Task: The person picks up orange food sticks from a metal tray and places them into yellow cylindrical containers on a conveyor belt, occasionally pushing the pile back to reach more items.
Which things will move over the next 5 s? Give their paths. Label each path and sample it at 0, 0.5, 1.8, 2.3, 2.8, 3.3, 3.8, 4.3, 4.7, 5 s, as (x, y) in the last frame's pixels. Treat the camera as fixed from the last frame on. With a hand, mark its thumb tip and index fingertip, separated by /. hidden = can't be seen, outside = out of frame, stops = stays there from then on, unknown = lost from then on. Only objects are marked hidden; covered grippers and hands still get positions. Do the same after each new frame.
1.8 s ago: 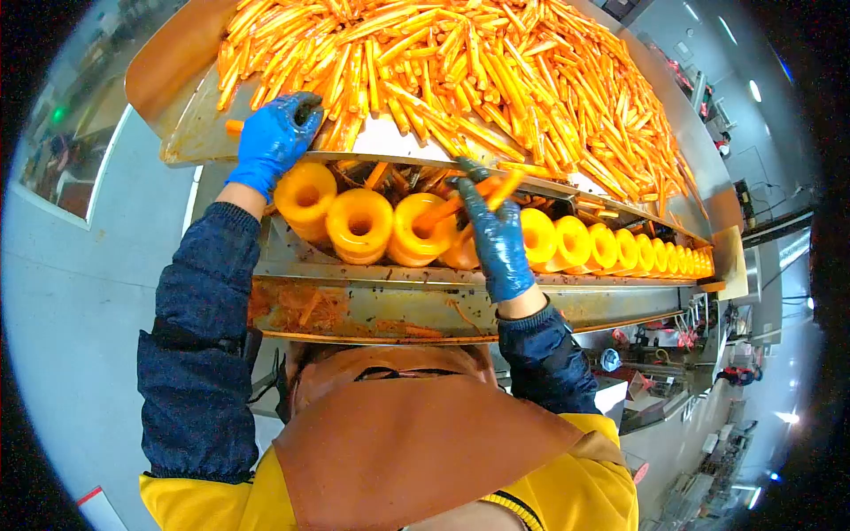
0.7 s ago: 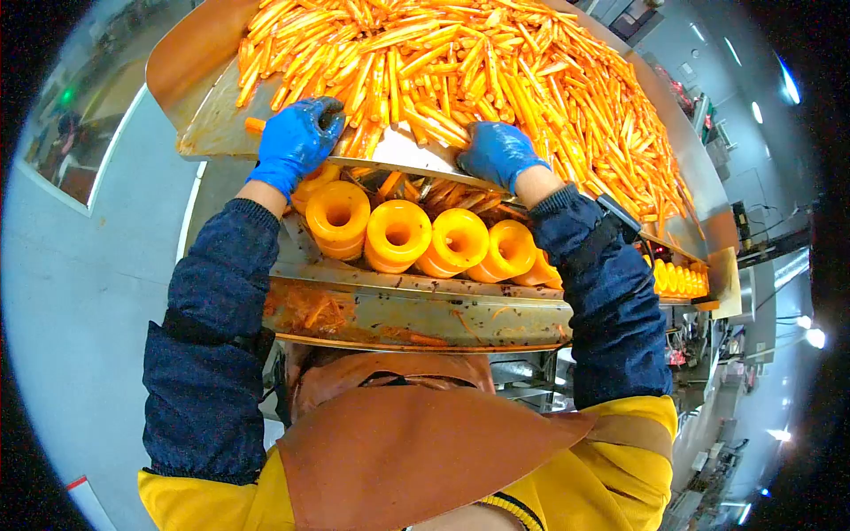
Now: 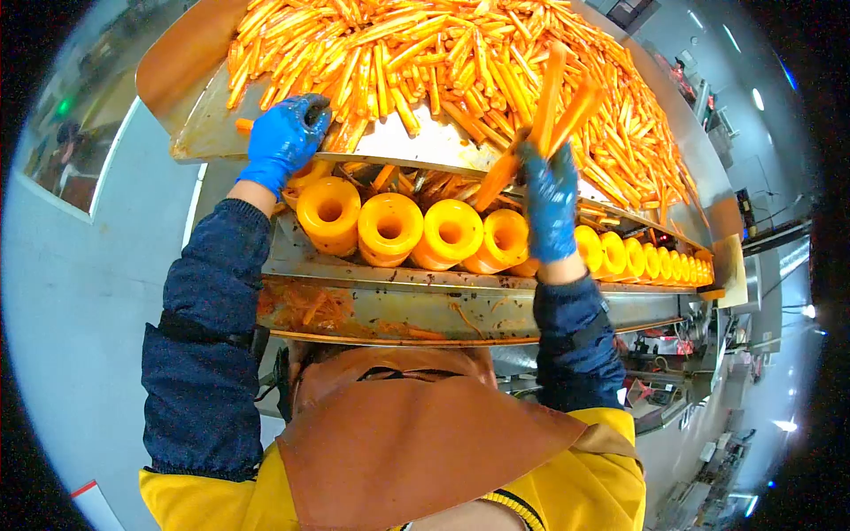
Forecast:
bunch of orange food sticks: (541, 129) (453, 214) hidden hidden hidden hidden hidden hidden hidden hidden
bunch of orange food sticks: hidden hidden hidden hidden hidden hidden (515, 116) (534, 131) (539, 131) (514, 128)
left hand: (326, 112)/(320, 102) (329, 112)/(322, 103) (328, 110)/(322, 100) (327, 113)/(322, 101) (327, 111)/(321, 102) (330, 107)/(322, 88) (414, 117)/(401, 75) (327, 110)/(323, 102) (320, 106)/(314, 98) (322, 109)/(316, 98)
right hand: (523, 143)/(524, 134) (481, 229)/(470, 199) (535, 192)/(532, 173) (453, 231)/(457, 211) (601, 217)/(606, 217) (531, 136)/(539, 135) (534, 128)/(541, 112) (562, 129)/(567, 117) (578, 123)/(573, 108) (531, 129)/(528, 118)

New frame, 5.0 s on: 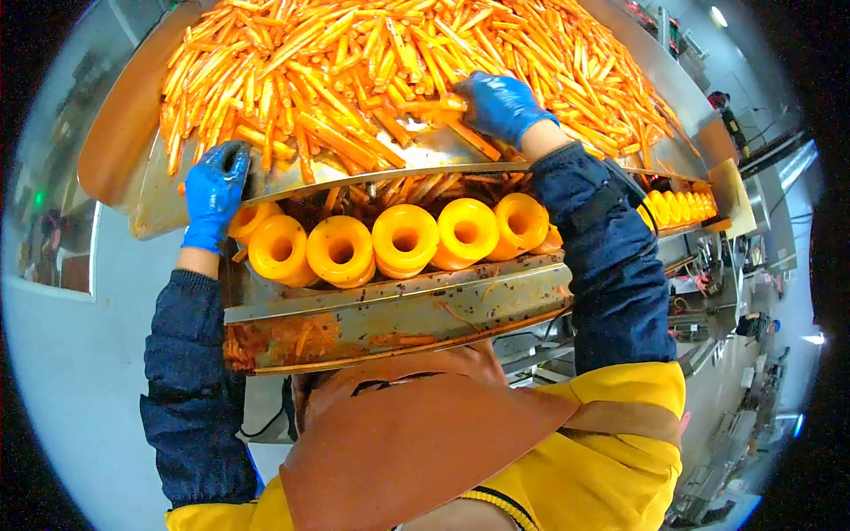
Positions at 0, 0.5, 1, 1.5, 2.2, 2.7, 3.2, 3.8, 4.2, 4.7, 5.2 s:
bunch of orange food sticks: (449, 109) (556, 198) (548, 199) (488, 226) hidden hidden hidden hidden hidden hidden hidden
bunch of orange food sticks: (348, 143) (348, 143) (348, 143) (383, 145) (391, 250) hidden hidden hidden hidden hidden hidden
bunch of orange food sticks: hidden hidden hidden hidden hidden hidden (476, 121) (498, 132) (557, 101) (482, 194) (539, 207)
bunch of orange food sticks: hidden hidden hidden hidden hidden hidden (401, 124) (330, 95) (236, 94) (235, 195) (264, 244)
left hand: (245, 154)/(239, 144) (243, 151)/(239, 145) (319, 148)/(323, 120) (380, 149)/(394, 134) (424, 236)/(425, 206) (364, 209)/(370, 192) (385, 127)/(404, 116) (336, 98)/(334, 83) (227, 94)/(227, 83) (214, 209)/(209, 189) (241, 256)/(231, 236)
right hand: (467, 105)/(462, 93) (520, 221)/(532, 209) (508, 221)/(512, 217) (519, 225)/(509, 202) (404, 242)/(408, 187) (463, 163)/(472, 143) (493, 138)/(498, 121) (508, 150)/(504, 128) (559, 85)/(558, 80) (468, 188)/(467, 181) (517, 214)/(521, 210)

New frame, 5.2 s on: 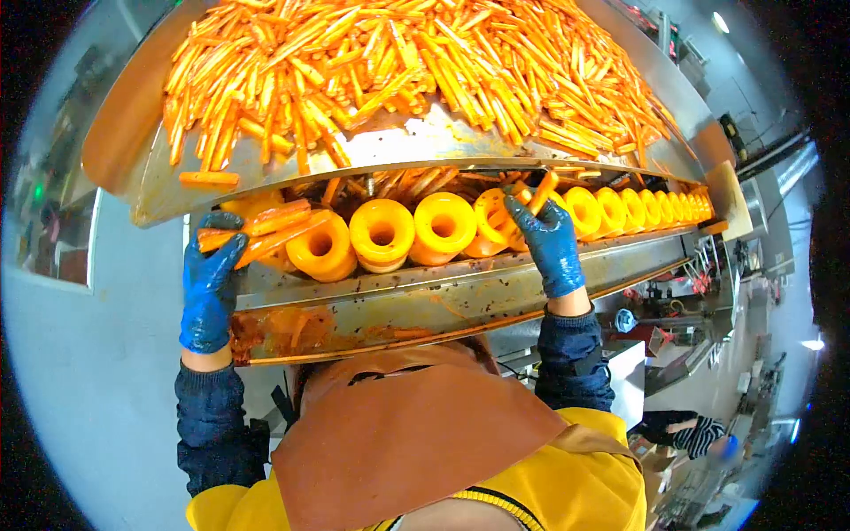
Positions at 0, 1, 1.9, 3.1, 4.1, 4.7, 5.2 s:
bunch of orange food sticks: (263, 230) (330, 246) hidden hidden hidden hidden hidden
bunch of orange food sticks: hidden hidden (341, 137) (266, 226) (194, 232) (242, 228) (347, 251)
left hand: (241, 241)/(231, 221) (340, 262)/(339, 239) (329, 120)/(342, 114) (294, 240)/(284, 220) (233, 221)/(222, 215) (276, 235)/(267, 220) (361, 256)/(351, 235)
right hand: (512, 207)/(515, 204) (362, 273)/(345, 240) (446, 110)/(463, 105) (291, 241)/(284, 200) (334, 234)/(339, 204) (409, 249)/(410, 226) (362, 267)/(354, 221)

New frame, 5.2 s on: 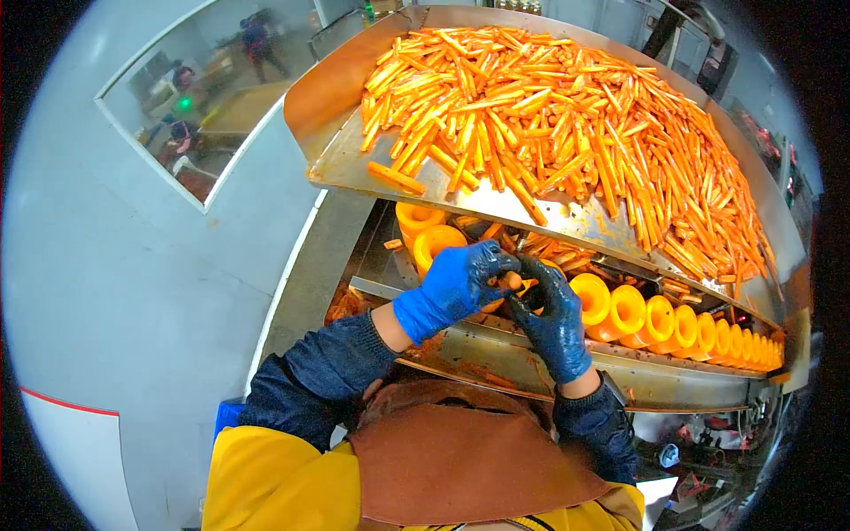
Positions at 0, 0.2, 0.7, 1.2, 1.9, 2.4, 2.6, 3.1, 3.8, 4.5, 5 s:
bunch of orange food sticks: hidden hidden hidden (645, 213) (661, 217) (586, 262) (538, 251) (530, 260) hidden hidden hidden
bunch of orange food sticks: hidden hidden hidden hidden hidden hidden hidden hidden (602, 186) (659, 188) (626, 203)
left hand: (516, 288)/(515, 270) (515, 297)/(513, 276) (499, 251)/(501, 229) (440, 182)/(438, 172) stops
right hand: (514, 297)/(523, 260) (500, 299)/(509, 260) (551, 291)/(561, 282) (635, 206)/(653, 211) (658, 198)/(656, 203) (573, 250)/(579, 245) (522, 249)/(529, 238) (519, 250)/(523, 230) (592, 146)/(603, 142) (653, 184)/(661, 183) (638, 226)/(645, 202)

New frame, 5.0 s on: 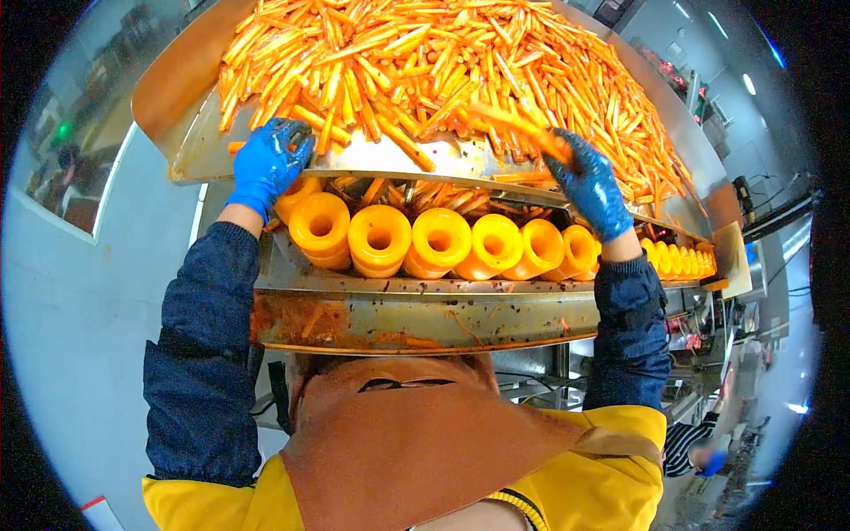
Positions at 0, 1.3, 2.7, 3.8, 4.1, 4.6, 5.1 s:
bunch of orange food sticks: (529, 134) (596, 265) (568, 241) (541, 230) hidden hidden hidden
bunch of orange food sticks: hidden hidden hidden (429, 107) (438, 124) (498, 225) hidden
bunch of orange food sticks: hidden (528, 175) (528, 175) (528, 175) (513, 174) (532, 159) (532, 222)
left hand: (310, 140)/(300, 129) (306, 140)/(302, 129) (297, 142)/(297, 130) (419, 117)/(421, 113) (413, 135)/(420, 131) (510, 218)/(513, 211) (412, 118)/(419, 105)
right hand: (546, 158)/(551, 132) (589, 258)/(590, 246) (558, 237)/(558, 227) (532, 209)/(536, 188) (536, 176)/(530, 157) (541, 159)/(534, 151) (520, 224)/(524, 212)

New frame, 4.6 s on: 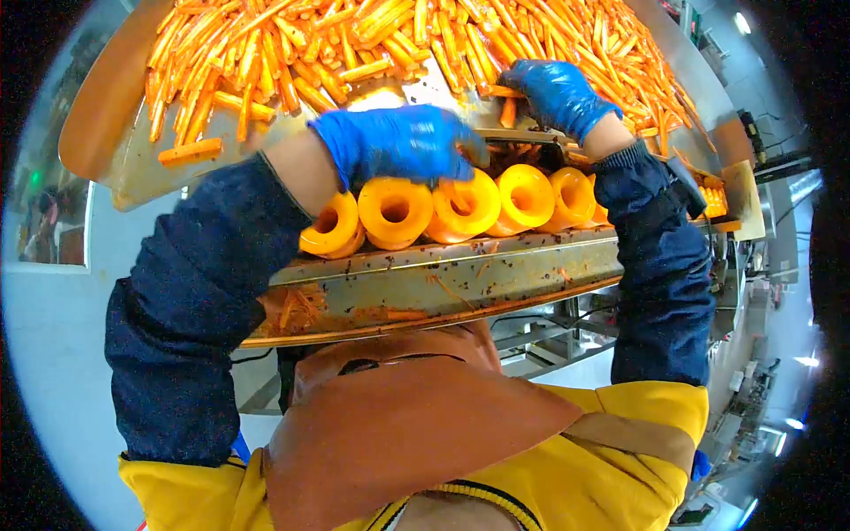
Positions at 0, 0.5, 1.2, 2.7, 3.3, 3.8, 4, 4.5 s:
bunch of orange food sticks: (505, 93) (510, 170) hidden hidden hidden hidden hidden hidden
bunch of orange food sticks: hidden hidden (573, 107) (632, 176) (537, 188) (456, 173) (464, 189) (368, 173)
bunch of orange food sticks: hidden hidden hidden (255, 52) (195, 132) (215, 220) (200, 236) (219, 249)
left hand: (471, 177)/(478, 164) (342, 70)/(349, 54) (336, 159)/(368, 119) (218, 19)/outside (166, 126)/(163, 90) (184, 219)/(176, 182) (182, 239)/(172, 202) (190, 241)/(200, 208)
right hand: (513, 92)/(505, 83) (492, 177)/(498, 161) (565, 120)/(566, 96) (639, 160)/(635, 140) (525, 166)/(526, 148) (441, 157)/(444, 138) (449, 156)/(439, 137) (368, 196)/(384, 161)

